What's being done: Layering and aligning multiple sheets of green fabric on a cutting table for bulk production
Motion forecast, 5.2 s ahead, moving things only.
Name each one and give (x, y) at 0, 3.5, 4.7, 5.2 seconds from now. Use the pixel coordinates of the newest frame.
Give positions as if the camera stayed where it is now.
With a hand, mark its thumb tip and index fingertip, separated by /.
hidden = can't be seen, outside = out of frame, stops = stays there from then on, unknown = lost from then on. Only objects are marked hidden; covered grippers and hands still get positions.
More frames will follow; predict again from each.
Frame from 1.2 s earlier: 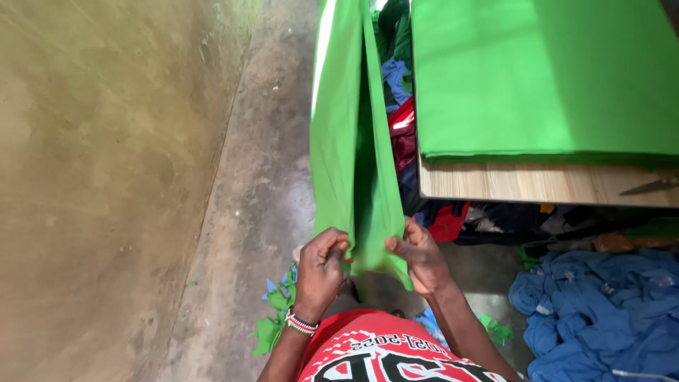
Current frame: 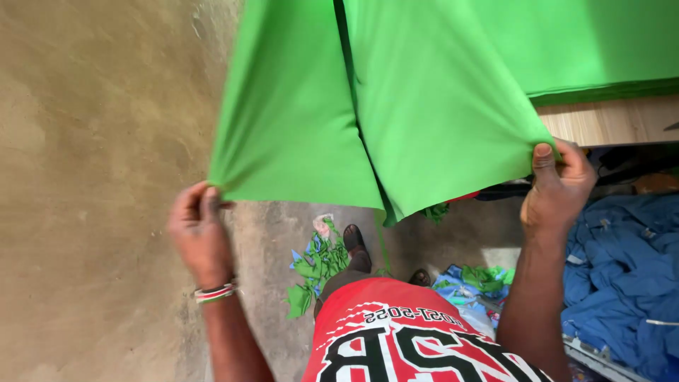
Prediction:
green fabric sheet: (366, 95) (434, 12) outside (571, 7)
left hand: (212, 192)/(212, 186) (275, 182)/(274, 178) (408, 106)/(407, 104) (409, 107)/(407, 110)
right hand: (540, 145)/(542, 142) outside outside outside

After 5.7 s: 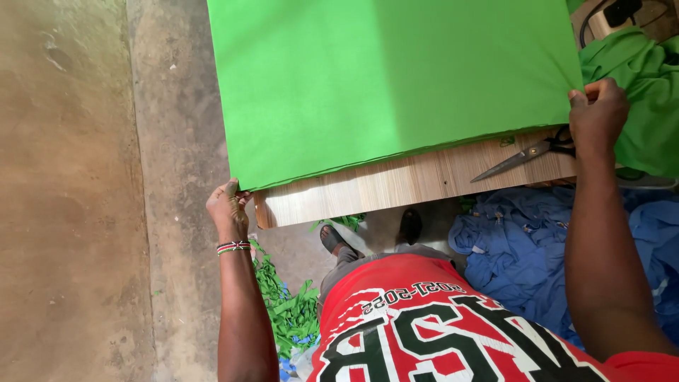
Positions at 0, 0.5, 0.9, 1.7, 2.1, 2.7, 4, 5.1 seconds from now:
green fabric sheet: (387, 69) (387, 48) (381, 37) outside outside outside outside outside
left hand: (234, 180)/(234, 187) (256, 125)/(224, 114) (300, 140)/(271, 117) (507, 44)/(494, 37) outside outside outside outside
right hand: (573, 91)/(587, 92) (577, 91)/(592, 91) (582, 98)/(591, 90) (557, 53)/(565, 45) (574, 37)/(579, 19) outside outside outside

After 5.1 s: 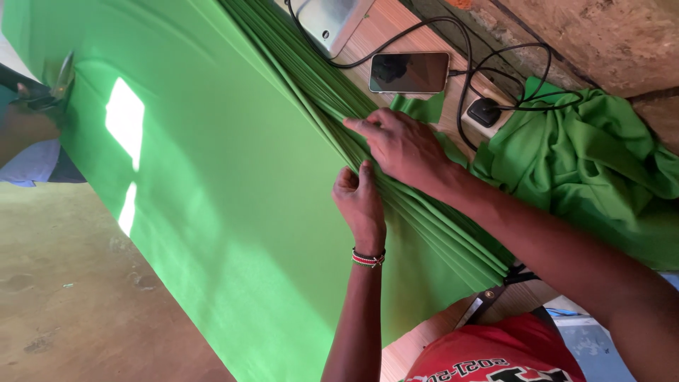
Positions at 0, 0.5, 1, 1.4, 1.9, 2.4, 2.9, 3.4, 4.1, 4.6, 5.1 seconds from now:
green fabric sheet: (239, 180) (244, 179) (247, 186) (252, 177) (251, 170) (254, 168) (250, 242) stops
left hand: (363, 164)/(364, 184) (379, 163)/(374, 175) (412, 166)/(382, 155) (414, 164)/(384, 148) (428, 160)/(386, 147) (426, 172)/(387, 153) (470, 265)/(459, 249) (491, 343)/(503, 329) outside unknown
right hand: (371, 142)/(354, 124) (335, 107)/(321, 102) (281, 53)/(265, 49) (246, 21)/(241, 24) outside (237, 5)/outside (335, 120)/(338, 89) (439, 221)/(439, 197) (426, 264)/(413, 250) outside/(355, 381) outside

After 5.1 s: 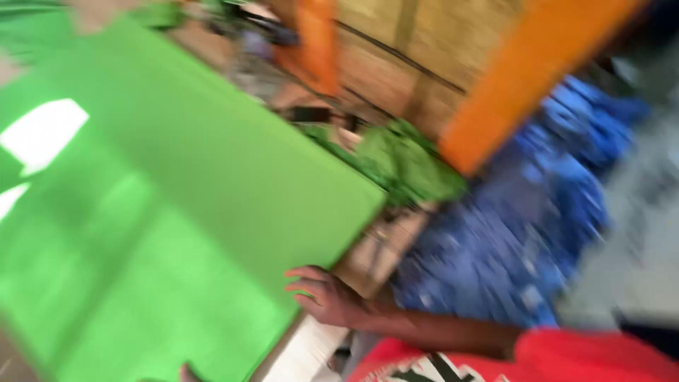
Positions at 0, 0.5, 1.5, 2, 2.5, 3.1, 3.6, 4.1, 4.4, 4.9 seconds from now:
right hand: (300, 292)/(291, 285) (250, 273)/(232, 274) outside outside outside outside outside outside outside outside

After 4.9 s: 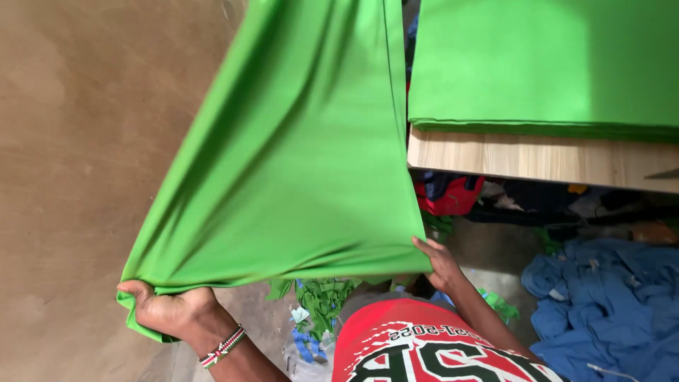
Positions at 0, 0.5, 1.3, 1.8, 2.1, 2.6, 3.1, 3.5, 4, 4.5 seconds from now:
green fabric sheet: (302, 149) (316, 128) (292, 75) (324, 62) (317, 61) (330, 60) (308, 44) (306, 32) (282, 47) (263, 67)
left hand: (120, 278)/(133, 258) (134, 215)/(149, 204) (352, 158)/(344, 159) (338, 144)/(339, 137) (276, 124)/(289, 125) (332, 144)/(332, 142) (335, 147)/(335, 150) (285, 137)/(280, 139) (346, 152)/(348, 151) (330, 160)/(337, 157)
right hand: (415, 240)/(421, 238) (418, 237)/(413, 231) (334, 199)/(343, 199) (393, 170)/(398, 179) (434, 174)/(437, 177) (378, 188)/(380, 190) (364, 158)/(365, 161) (411, 149)/(419, 155) (348, 162)/(349, 160) (335, 168)/(333, 163)

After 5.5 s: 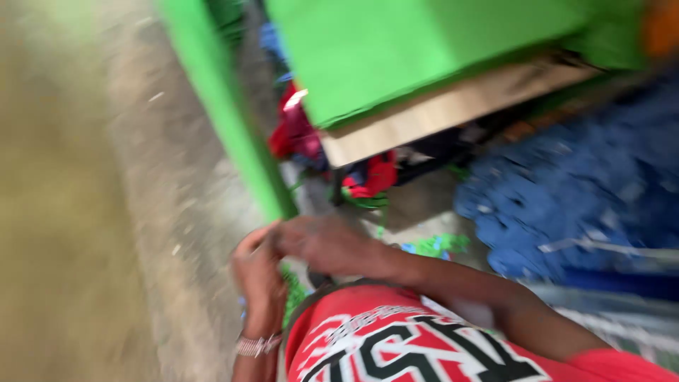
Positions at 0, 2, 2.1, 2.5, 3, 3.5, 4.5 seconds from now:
green fabric sheet: (225, 106) outside outside outside outside outside (402, 12)
right hand: (280, 247)/(266, 244) (524, 30)/(522, 38) (537, 12)/(536, 20) (557, 9)/(557, 14) (552, 14)/(559, 15) (558, 14)/(567, 15) (560, 21)/(568, 23)

